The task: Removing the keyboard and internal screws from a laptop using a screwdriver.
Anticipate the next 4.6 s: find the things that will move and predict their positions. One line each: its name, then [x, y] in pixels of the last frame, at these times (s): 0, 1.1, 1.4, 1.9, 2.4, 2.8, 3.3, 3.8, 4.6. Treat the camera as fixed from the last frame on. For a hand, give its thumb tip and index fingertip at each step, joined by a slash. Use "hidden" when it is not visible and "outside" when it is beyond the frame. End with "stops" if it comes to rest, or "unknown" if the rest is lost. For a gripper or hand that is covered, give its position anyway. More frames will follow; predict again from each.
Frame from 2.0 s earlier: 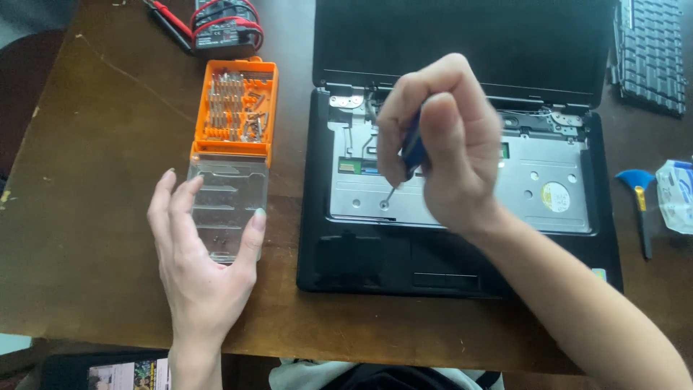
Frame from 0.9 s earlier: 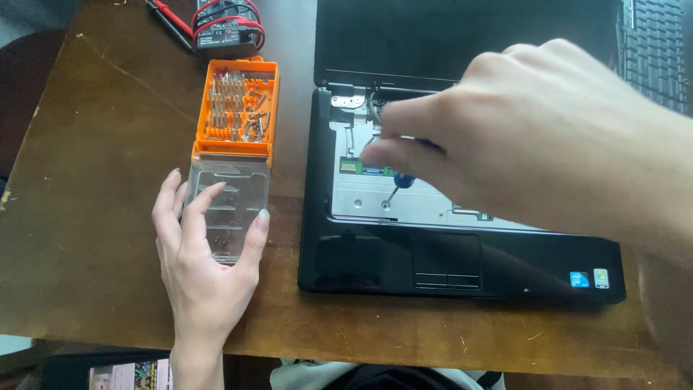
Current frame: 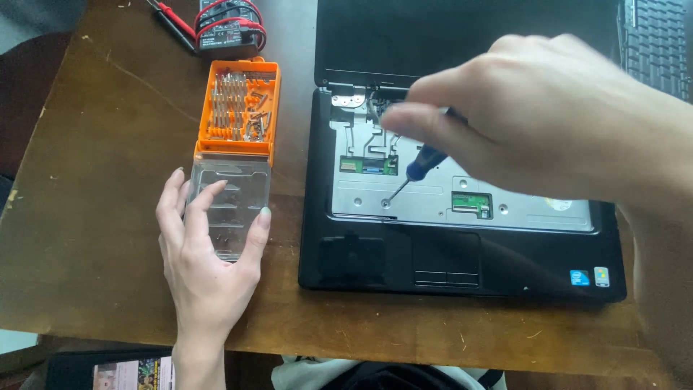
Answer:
blue and grey screwdriver: [429, 157] [472, 156] [485, 164] [381, 132] [419, 148] [432, 121] [420, 109] [402, 125] [403, 135]
left hand: [263, 218]/[224, 187] [258, 217]/[208, 178] [250, 210]/[210, 188] [395, 254]/[368, 198] stops
right hand: [394, 119]/[455, 149] [469, 153]/[476, 120] [485, 161]/[494, 135] [359, 146]/[414, 83] [473, 110]/[434, 106] [472, 96]/[420, 96] [455, 70]/[415, 70] [441, 77]/[383, 113] [428, 106]/[388, 105]

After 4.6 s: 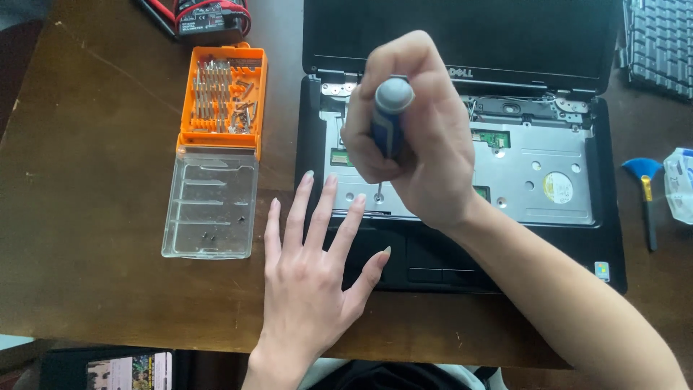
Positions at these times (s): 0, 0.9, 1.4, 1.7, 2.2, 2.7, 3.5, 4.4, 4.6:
blue and grey screwdriver: [388, 132] [454, 87] [581, 99] [557, 180] [464, 165] [535, 177] [623, 77] outside outside
small screw: [379, 197] [366, 214] [365, 236] [365, 236] [357, 235] [347, 238] hidden hidden hidden
left hand: [388, 252]/[364, 195] [373, 243]/[356, 210] [354, 221]/[353, 218] [291, 235]/[293, 237] [373, 254]/[352, 225] [342, 238]/[335, 237] [220, 233]/[216, 226] [370, 230]/[307, 167] [360, 225]/[291, 165]
right hand: [414, 100]/[371, 98] outside/[440, 67] outside/[581, 68] outside/[569, 183] [570, 118]/[471, 162] outside/[545, 174] [619, 84]/outside outside outside

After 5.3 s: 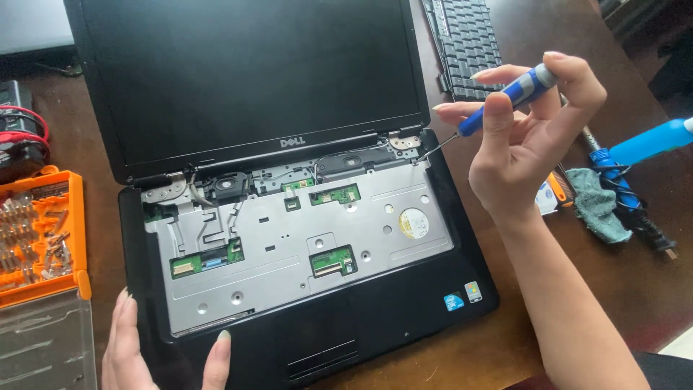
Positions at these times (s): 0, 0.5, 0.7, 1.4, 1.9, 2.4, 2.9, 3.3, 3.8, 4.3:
blue and grey screwdriver: [484, 117] [489, 114] [491, 113] [485, 114] [497, 112] [488, 117] [486, 118] [490, 117] [484, 133] [435, 176]
small screw: [415, 163] [414, 161] [416, 161] [415, 162] [416, 163] [414, 164] [414, 164] [415, 164] [388, 204] [360, 244]
left hand: [225, 333]/[130, 301] [226, 331]/[134, 300] [227, 331]/[136, 300] [225, 333]/[136, 300] [226, 335]/[138, 300] [225, 335]/[142, 301] [226, 335]/[146, 300] [225, 334]/[146, 301] [232, 337]/[188, 311] [361, 254]/[357, 258]
right hand: [491, 92]/[540, 67] [502, 93]/[553, 63] [504, 89]/[555, 62] [495, 87]/[538, 68] [516, 84]/[570, 60] [498, 92]/[548, 71] [495, 93]/[545, 71] [503, 91]/[550, 69] [515, 101]/[545, 76] [469, 139]/[484, 116]

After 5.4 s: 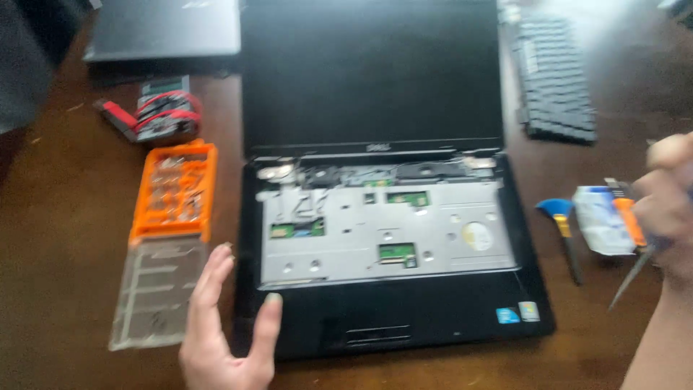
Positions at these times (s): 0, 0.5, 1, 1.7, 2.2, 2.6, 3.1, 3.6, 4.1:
blue and grey screwdriver: [653, 247] [538, 251] [546, 248] [473, 178] [485, 171] [478, 174] [488, 171] [483, 174] [478, 172]
left hand: [271, 300]/[230, 260] [285, 289]/[226, 242] [258, 298]/[224, 241] [291, 291]/[234, 241] [294, 291]/[238, 244] [297, 291]/[244, 246] stops
right hand: outside [495, 237]/[531, 219] [507, 235]/[532, 219] [468, 171]/[480, 134] [499, 159]/[531, 136] [493, 162]/[523, 136] [510, 158]/[548, 134] [500, 162]/[531, 139] [495, 156]/[521, 135]

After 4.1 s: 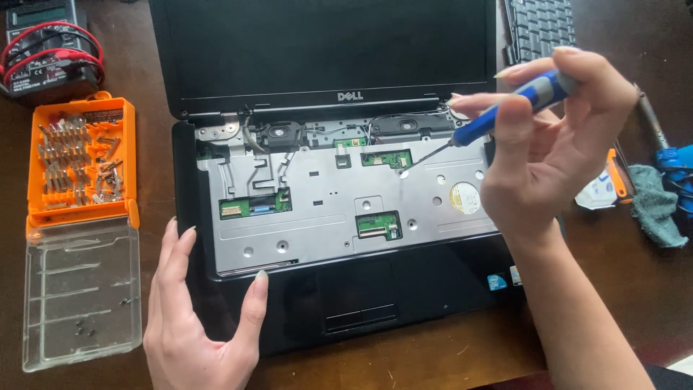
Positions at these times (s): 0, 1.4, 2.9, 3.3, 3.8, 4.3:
blue and grey screwdriver: [487, 121] [455, 105] [455, 116] [442, 112] [489, 99] [490, 106]
left hand: [261, 280]/[189, 232] [257, 281]/[193, 234] [257, 285]/[198, 237] stops
right hand: [513, 99]/[553, 66] [448, 48]/[503, 89] [448, 139]/[465, 97] [440, 75]/[437, 43] [574, 51]/[496, 57] [612, 73]/[504, 59]

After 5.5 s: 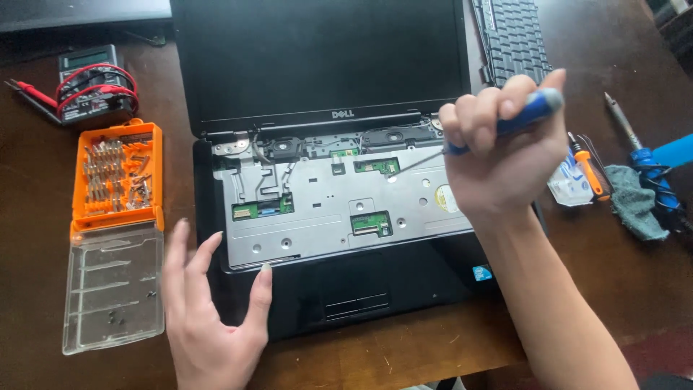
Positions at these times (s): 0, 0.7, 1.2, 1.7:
blue and grey screwdriver: [487, 132] [455, 160] [512, 177] [556, 189]
small screw: [392, 178] [362, 204] hidden hidden
left hand: [265, 272]/[219, 238] [332, 233]/[332, 229] [128, 317]/[87, 286] [196, 299]/[165, 281]
right hand: [559, 76]/[502, 123] [538, 90]/[512, 140] unknown

